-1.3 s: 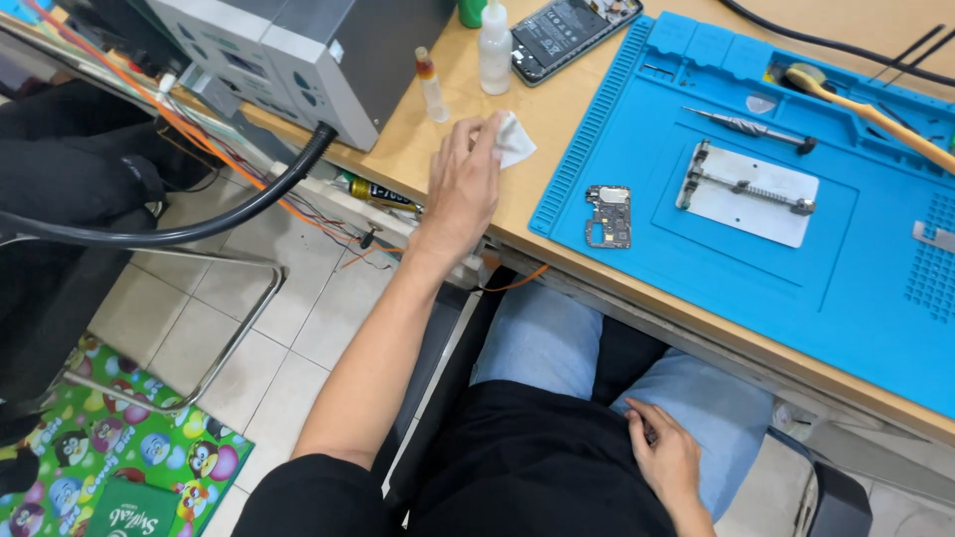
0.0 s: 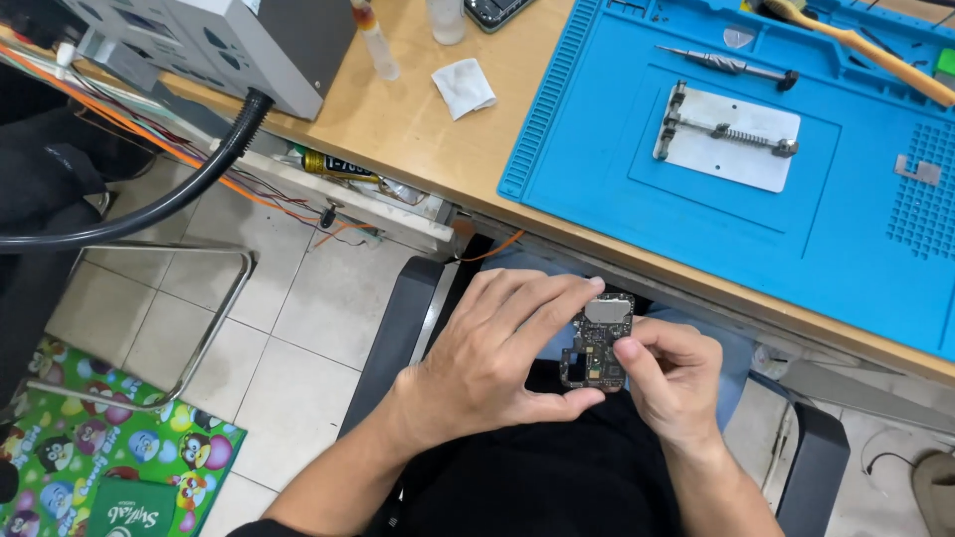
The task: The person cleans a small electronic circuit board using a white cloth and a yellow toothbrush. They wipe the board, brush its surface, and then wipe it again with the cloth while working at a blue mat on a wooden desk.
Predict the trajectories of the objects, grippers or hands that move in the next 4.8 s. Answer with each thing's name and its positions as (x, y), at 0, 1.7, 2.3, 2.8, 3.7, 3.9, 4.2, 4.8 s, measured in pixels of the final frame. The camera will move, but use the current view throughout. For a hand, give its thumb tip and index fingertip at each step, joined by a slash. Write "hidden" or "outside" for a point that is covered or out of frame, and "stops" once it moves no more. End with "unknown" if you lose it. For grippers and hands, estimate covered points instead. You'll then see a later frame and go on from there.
small black circuit board: (600, 342) (556, 166) (553, 150) (548, 136) (549, 152) (549, 153) (550, 154) (570, 154)
white cloth: (464, 88) (464, 88) (572, 275) (621, 169) (565, 161) (564, 162) (563, 159) (659, 168)
left hand: (611, 390)/(595, 284) (562, 189)/(538, 106) (560, 253)/(559, 260) (555, 173)/(531, 131) (564, 193)/(533, 127) (565, 197)/(534, 127) (566, 198)/(533, 127) (564, 190)/(571, 121)
right hand: (619, 340)/(617, 361) (933, 339)/(873, 333) (632, 310)/(639, 242) (608, 171)/(607, 167) (566, 177)/(556, 158) (564, 178)/(558, 159) (569, 176)/(555, 155) (656, 155)/(655, 150)

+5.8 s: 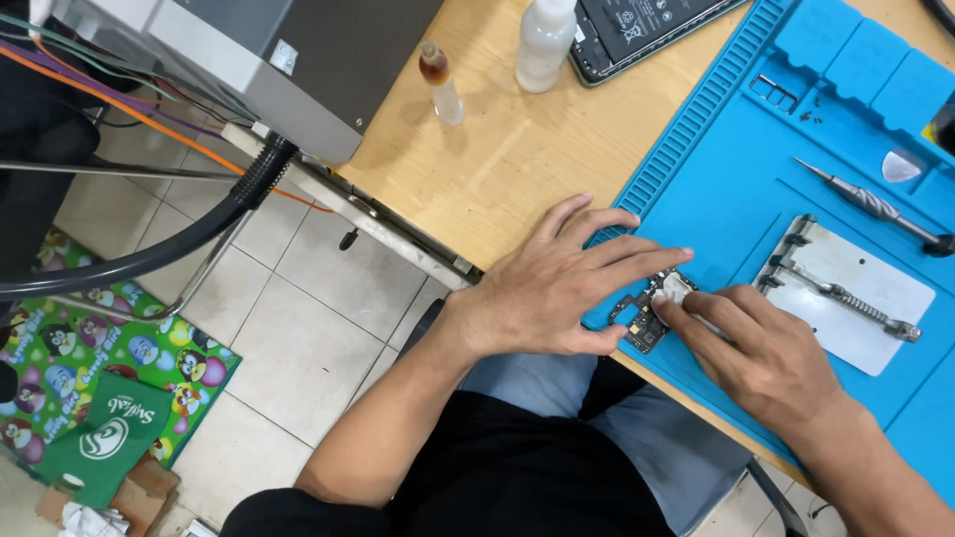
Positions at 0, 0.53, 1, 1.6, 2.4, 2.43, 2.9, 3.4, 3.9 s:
small black circuit board: (651, 312) (662, 313) (658, 318) (686, 343) (678, 335) (679, 338) (784, 383) stops
white cloth: (668, 297) (668, 296) (670, 294) (670, 290) (673, 290) (673, 292) (802, 409) (698, 457) (602, 341)
left hand: (625, 325)/(685, 255) (628, 327)/(688, 254) (627, 327)/(688, 258) (632, 333)/(694, 265) (631, 330)/(693, 263) (631, 331)/(694, 263) (654, 339)/(690, 270) (753, 494)/(731, 466) (615, 337)/(588, 344)
right hand: (678, 321)/(664, 298) (678, 320)/(667, 301) (679, 325)/(666, 302) (690, 316)/(670, 301) (692, 317)/(671, 303) (693, 315)/(674, 306) (842, 409)/(832, 396) (720, 454)/(721, 443) (796, 458)/(773, 443)

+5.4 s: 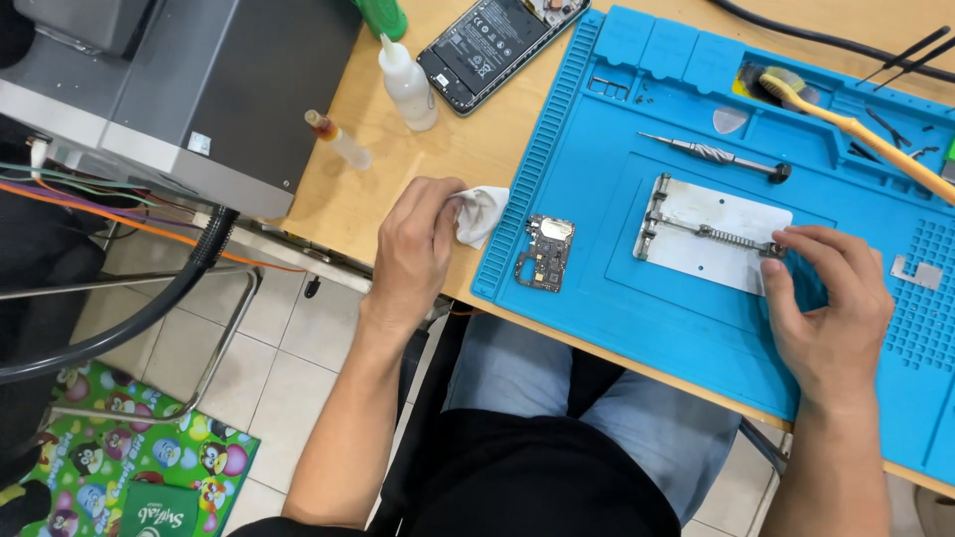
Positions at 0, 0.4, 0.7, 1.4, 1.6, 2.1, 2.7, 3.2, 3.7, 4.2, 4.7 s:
small black circuit board: (546, 254) (542, 257) (577, 340) (593, 527) outside outside outside outside outside outside (502, 370)
white cloth: (477, 213) (464, 169) stops
left hand: (448, 202)/(460, 189) (546, 305)/(547, 217) (593, 384)/(576, 282) outside/(582, 445) outside/(572, 476) outside/(502, 452) outside/(483, 520) outside outside outside/(493, 519) (521, 402)/(483, 343)
right hand: (772, 258)/(779, 239) (784, 254)/(790, 234) (757, 319)/(761, 287) (623, 527)/(615, 527) outside (583, 512)/(565, 485) (597, 533)/(577, 506) outside outside outside (567, 430)/(562, 425)

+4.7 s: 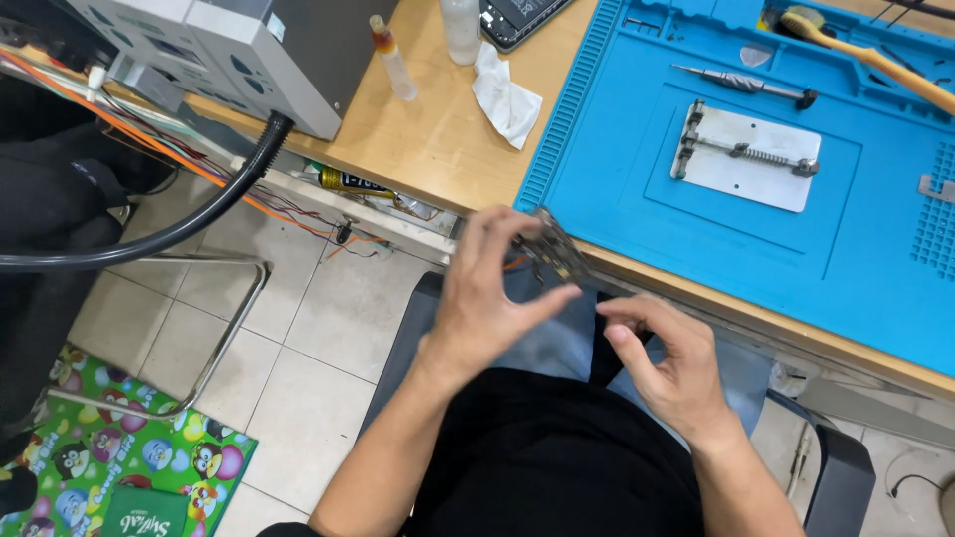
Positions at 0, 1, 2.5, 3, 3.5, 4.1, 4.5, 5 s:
small black circuit board: (554, 254) (493, 137) (603, 136) stops
white cloth: (506, 100) (424, 162) (580, 210) (588, 196) stops
left hand: (571, 290)/(536, 223) (395, 138)/(381, 122) (580, 172)/(591, 166) (581, 164)/(594, 159) (576, 163)/(593, 156) (581, 163)/(590, 161) stops
right hand: (616, 321)/(608, 323) (614, 365)/(610, 369) (595, 199)/(600, 145) stops

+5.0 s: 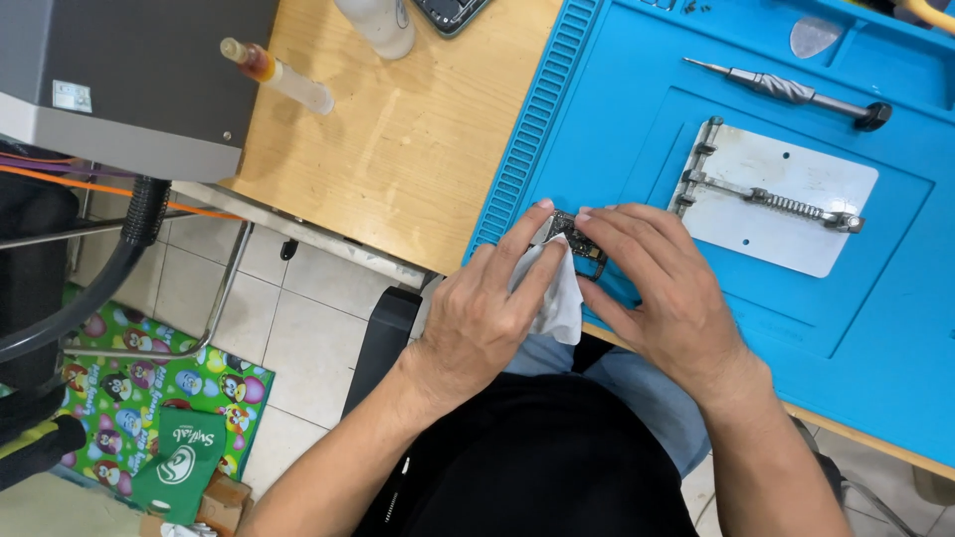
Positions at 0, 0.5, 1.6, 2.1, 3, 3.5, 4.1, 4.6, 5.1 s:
small black circuit board: (571, 240) (572, 240) (563, 239) (561, 244) (618, 320) (614, 243) (595, 178) stops
white cloth: (552, 291) (552, 290) (545, 295) (400, 276) (419, 191) (419, 191) (440, 195) (312, 264) (391, 153)
left hand: (541, 246)/(555, 241) (539, 246)/(554, 241) (543, 257)/(547, 253) (382, 248)/(389, 219) (587, 372)/(584, 267) (592, 290)/(583, 209) (423, 204)/(422, 196) (256, 243)/(287, 267) (367, 273)/(353, 281)
right hand: (571, 276)/(578, 220) (571, 275)/(577, 220) (569, 280)/(578, 222) (567, 282)/(578, 224) (620, 365)/(720, 346) (673, 342)/(755, 300) (746, 354)/(736, 347) (767, 367)/(746, 369) (747, 352)/(732, 354)

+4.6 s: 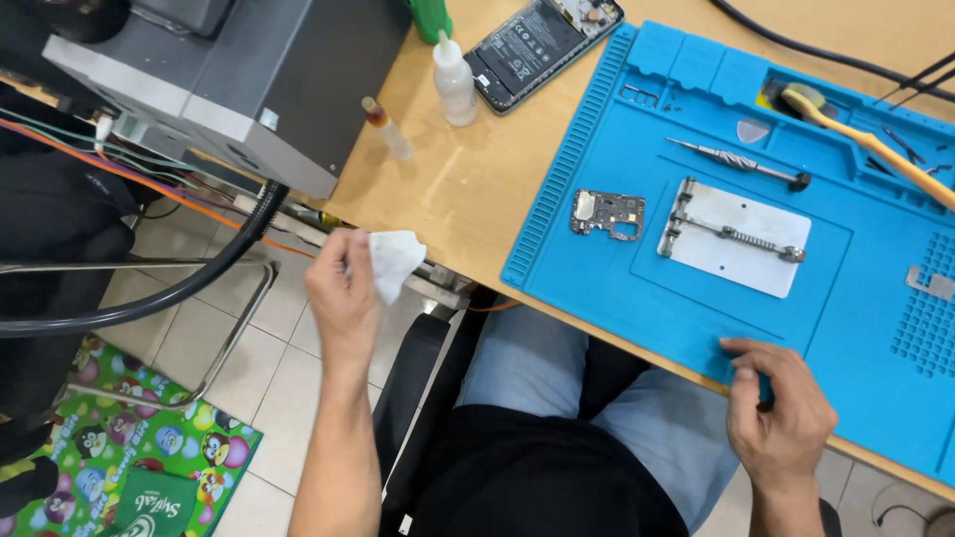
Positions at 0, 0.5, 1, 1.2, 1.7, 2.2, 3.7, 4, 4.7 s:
white cloth: (392, 261) (457, 191) (457, 191) (457, 191) (457, 191) (538, 261) (540, 233) (490, 178) (496, 161)
white desk drawer with key: (309, 233) (309, 233) (366, 245) (378, 242) (360, 240) stops
left hand: (362, 234)/(374, 260) (421, 286)/(409, 291) (446, 296)/(427, 292) (476, 294)/(457, 285) (592, 242)/(577, 173) (537, 246)/(538, 242) (534, 249)/(523, 212) (494, 191)/(492, 172) (592, 248)/(580, 198)
right hand: (750, 365)/(734, 369) (734, 356)/(722, 359) (732, 359)/(720, 361) (736, 361)/(725, 364) (715, 356)/(734, 330) (740, 386)/(745, 372) unknown

